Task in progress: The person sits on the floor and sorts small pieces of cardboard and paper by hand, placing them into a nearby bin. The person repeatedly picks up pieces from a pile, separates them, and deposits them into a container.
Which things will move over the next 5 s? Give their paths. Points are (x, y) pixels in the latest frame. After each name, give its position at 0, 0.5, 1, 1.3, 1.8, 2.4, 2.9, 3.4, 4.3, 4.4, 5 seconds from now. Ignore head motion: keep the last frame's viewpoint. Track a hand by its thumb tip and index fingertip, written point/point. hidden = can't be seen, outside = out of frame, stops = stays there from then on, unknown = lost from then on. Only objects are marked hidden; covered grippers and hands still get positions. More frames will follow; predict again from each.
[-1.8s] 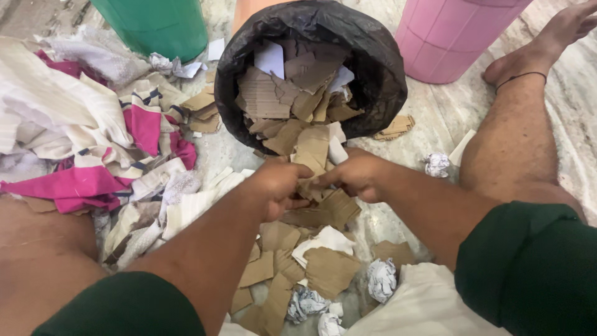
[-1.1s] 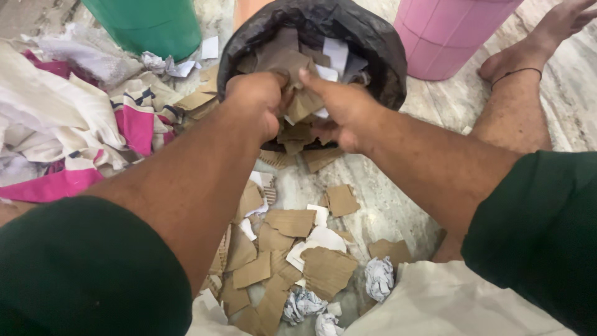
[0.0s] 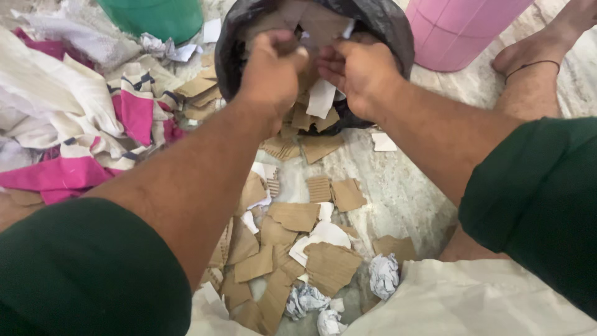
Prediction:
orange bin with black liner: (314, 51) (314, 51) (314, 51) (314, 51) (314, 51) (312, 49) (327, 11) (299, 39) (281, 1) stops
handful of cardboard and paper scraps: (315, 51) (298, 67) (294, 83) (298, 82) (295, 89) (295, 89) hidden hidden hidden hidden hidden
crumpled printed paper ball: (305, 300) (305, 300) (305, 300) (305, 300) (305, 300) (305, 300) (305, 300) (305, 300) (305, 300) (305, 300) (284, 232)
large torn cardboard piece: (332, 267) (332, 267) (332, 267) (332, 267) (332, 267) (332, 267) (332, 267) (332, 267) (332, 267) (332, 267) (323, 213)
pile of cardboard and paper scraps: (278, 239) (278, 239) (278, 239) (278, 239) (278, 239) (278, 239) (278, 239) (278, 239) (278, 239) (278, 239) (296, 206)
left hand: (301, 54)/(283, 36) (296, 118)/(293, 60) (289, 147)/(292, 101) (288, 148)/(290, 109) (283, 147)/(277, 131) (266, 128)/(241, 113) (263, 40)/outside outside (281, 220)/(279, 146) (279, 264)/(292, 173) (267, 205)/(277, 166)
right hand: (336, 37)/(332, 41) (319, 125)/(308, 79) (338, 124)/(331, 76) (333, 121)/(345, 89) (330, 129)/(342, 142) (356, 122)/(366, 112) (387, 24)/(386, 19) outside (341, 208)/(327, 132) (351, 238)/(324, 152) (341, 205)/(327, 168)

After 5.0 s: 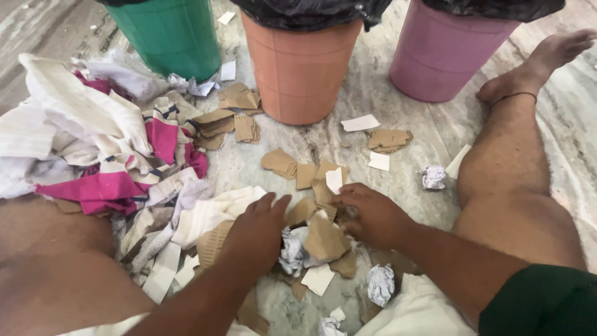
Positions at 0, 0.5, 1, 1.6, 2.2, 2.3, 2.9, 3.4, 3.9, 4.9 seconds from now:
crumpled printed paper ball: (293, 250) (298, 184) (298, 184) (298, 184) (298, 184) (298, 184) (298, 184) (304, 187) (327, 182) (333, 207)
crumpled white paper ball: (433, 177) (433, 177) (433, 177) (433, 177) (433, 177) (433, 177) hidden hidden (361, 192) (355, 214)
cream striped cloth scrap: (213, 213) (213, 213) (213, 213) (213, 213) (213, 213) (213, 213) (234, 192) (263, 192) (264, 195) (173, 171)
white mesh cloth scrap: (191, 194) (191, 194) (191, 194) (191, 194) (191, 194) (191, 194) (191, 194) (204, 208) (215, 221) (220, 174)
ribbed cardboard piece: (214, 243) (214, 243) (214, 243) (214, 243) (214, 243) (214, 243) (240, 239) (264, 236) (227, 213) (227, 213)
pile of cardboard and paper scraps: (303, 229) (287, 210) (287, 210) (287, 210) (287, 210) (287, 210) (287, 210) (293, 232) (322, 197) (322, 197)
left hand: (275, 233)/(285, 197) (259, 268)/(228, 199) (293, 304)/(276, 313) (295, 256)/(289, 245) (283, 231)/(262, 198) (279, 232)/(247, 190) (252, 223)/(222, 195) (267, 208)/(239, 182) (198, 189)/(196, 194) (195, 182)/(154, 185)
right hand: (343, 235)/(330, 200) (375, 304)/(327, 209) (357, 246)/(358, 197) (379, 295)/(378, 281) (357, 198)/(378, 167) (349, 209)/(374, 167) (410, 194)/(418, 178) (327, 207)/(330, 168) (341, 192)/(355, 193) (338, 222)/(354, 221)

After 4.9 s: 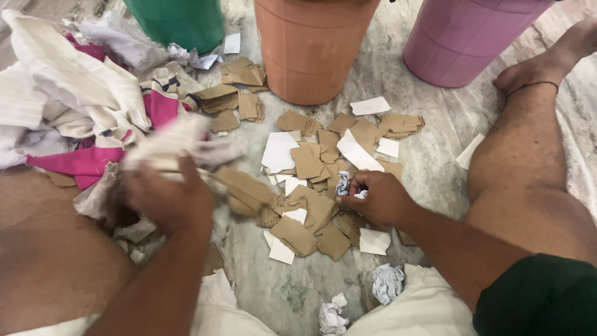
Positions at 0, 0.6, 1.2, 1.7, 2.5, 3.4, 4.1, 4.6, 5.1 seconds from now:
crumpled printed paper ball: (344, 184) (300, 209) (311, 189) hidden hidden (301, 194) (336, 189) (393, 141) hidden
crumpled white paper ball: (360, 194) (323, 213) (331, 185) (337, 162) (358, 170) (419, 128) hidden hidden hidden
cream striped cloth scrap: (170, 145) (163, 174) stops
left hand: (194, 157)/(150, 159) (314, 192)/(307, 174) (285, 150)/(301, 171) (334, 157)/(327, 152) (285, 145)/(309, 157) (292, 170)/(300, 177) (313, 167)/(320, 170) (292, 156)/(304, 161) (281, 166)/(282, 166)
right hand: (340, 202)/(357, 202) (311, 227)/(310, 206) (324, 146)/(329, 174) (352, 145)/(317, 156) (361, 163)/(353, 168) (421, 118)/(408, 122) (341, 167)/(330, 181) (393, 135)/(383, 136) (406, 101)/(398, 107)

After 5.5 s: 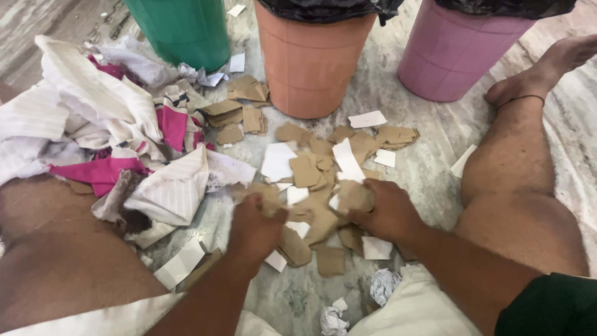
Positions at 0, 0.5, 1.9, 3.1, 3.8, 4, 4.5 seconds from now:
large torn cardboard piece: (354, 197) (350, 233) (329, 191) (331, 168) hidden hidden hidden
pile of cardboard and paper scraps: (315, 205) (320, 233) (318, 244) stops
small bunch of white card and cardboard: hidden hidden (293, 210) (291, 165) (280, 165) (283, 171) (308, 193)
left hand: (285, 210)/(263, 197) (307, 243)/(269, 221) (289, 194)/(294, 198) (299, 174)/(303, 172) (263, 158)/(264, 166) (269, 163)/(271, 171) (299, 175)/(301, 173)
right hand: (348, 215)/(365, 185) (349, 272)/(370, 211) (329, 179)/(321, 180) (331, 154)/(328, 152) outside (348, 23)/(338, 38) (317, 189)/(309, 196)

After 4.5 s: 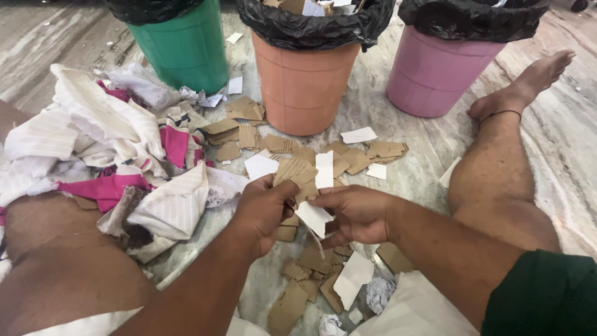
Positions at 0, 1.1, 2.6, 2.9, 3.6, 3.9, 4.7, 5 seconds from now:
long white paper strip: (324, 170) (324, 170) (324, 170) (314, 173) (300, 177) (317, 195) hidden hidden
pile of cardboard and paper scraps: (315, 252) (315, 252) (315, 252) (308, 218) (305, 225) (317, 261) stops
small bunch of white card and cardboard: (306, 203) (310, 206) (258, 211) (268, 206) (274, 192) (286, 189) (277, 199) (284, 190)
left hand: (297, 186)/(299, 184) (300, 195)/(306, 202) (264, 213)/(235, 206) (281, 205)/(259, 205) (292, 196)/(277, 184) (298, 199)/(288, 178) (271, 191)/(273, 195) (276, 184)/(275, 181)
right hand: (314, 199)/(307, 206) (314, 201)/(313, 184) (356, 188)/(387, 160) (338, 192)/(351, 166) (304, 202)/(305, 181) (313, 188)/(316, 174) (339, 11)/(336, 16) (356, 37)/(360, 36)

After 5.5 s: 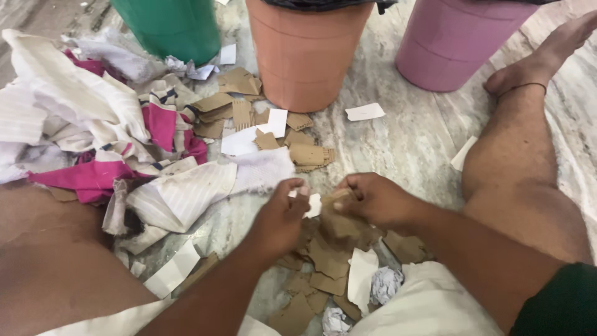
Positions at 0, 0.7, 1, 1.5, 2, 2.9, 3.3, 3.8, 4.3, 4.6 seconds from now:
crumpled white paper ball: (386, 285) (386, 285) (380, 297) (399, 262) stops
crumpled white paper ball: (335, 322) (335, 322) outside (315, 196) (310, 199) (310, 199) (301, 154) (323, 160) (344, 166) (356, 169)
cream striped cloth scrap: (180, 194) (180, 194) (180, 194) (180, 194) (180, 194) (155, 218) (152, 274) (167, 247) stops
white mesh cloth scrap: (261, 169) (261, 169) (261, 169) (261, 169) (261, 169) (261, 169) (261, 169) (264, 164) (217, 185) (183, 200)
pile of cardboard and paper scraps: (331, 238) (330, 214) (326, 185) (326, 185) (326, 185) (326, 185) (293, 203) (301, 196) (308, 189) (308, 189)
left hand: (310, 197)/(306, 190) (314, 217)/(316, 209) (346, 327)/outside (311, 221)/(311, 213) outside (231, 218)/(220, 192) (184, 254)/(175, 251) (241, 178)/(238, 170) (163, 169)/(132, 140) (290, 231)/(290, 187)
right hand: (336, 211)/(335, 208) (353, 205)/(350, 202) (387, 290)/(393, 301) (346, 221)/(343, 211) outside (294, 260)/(278, 199) (302, 166)/(309, 156) (329, 185)/(319, 154) (348, 203)/(330, 165) (361, 179)/(339, 153)

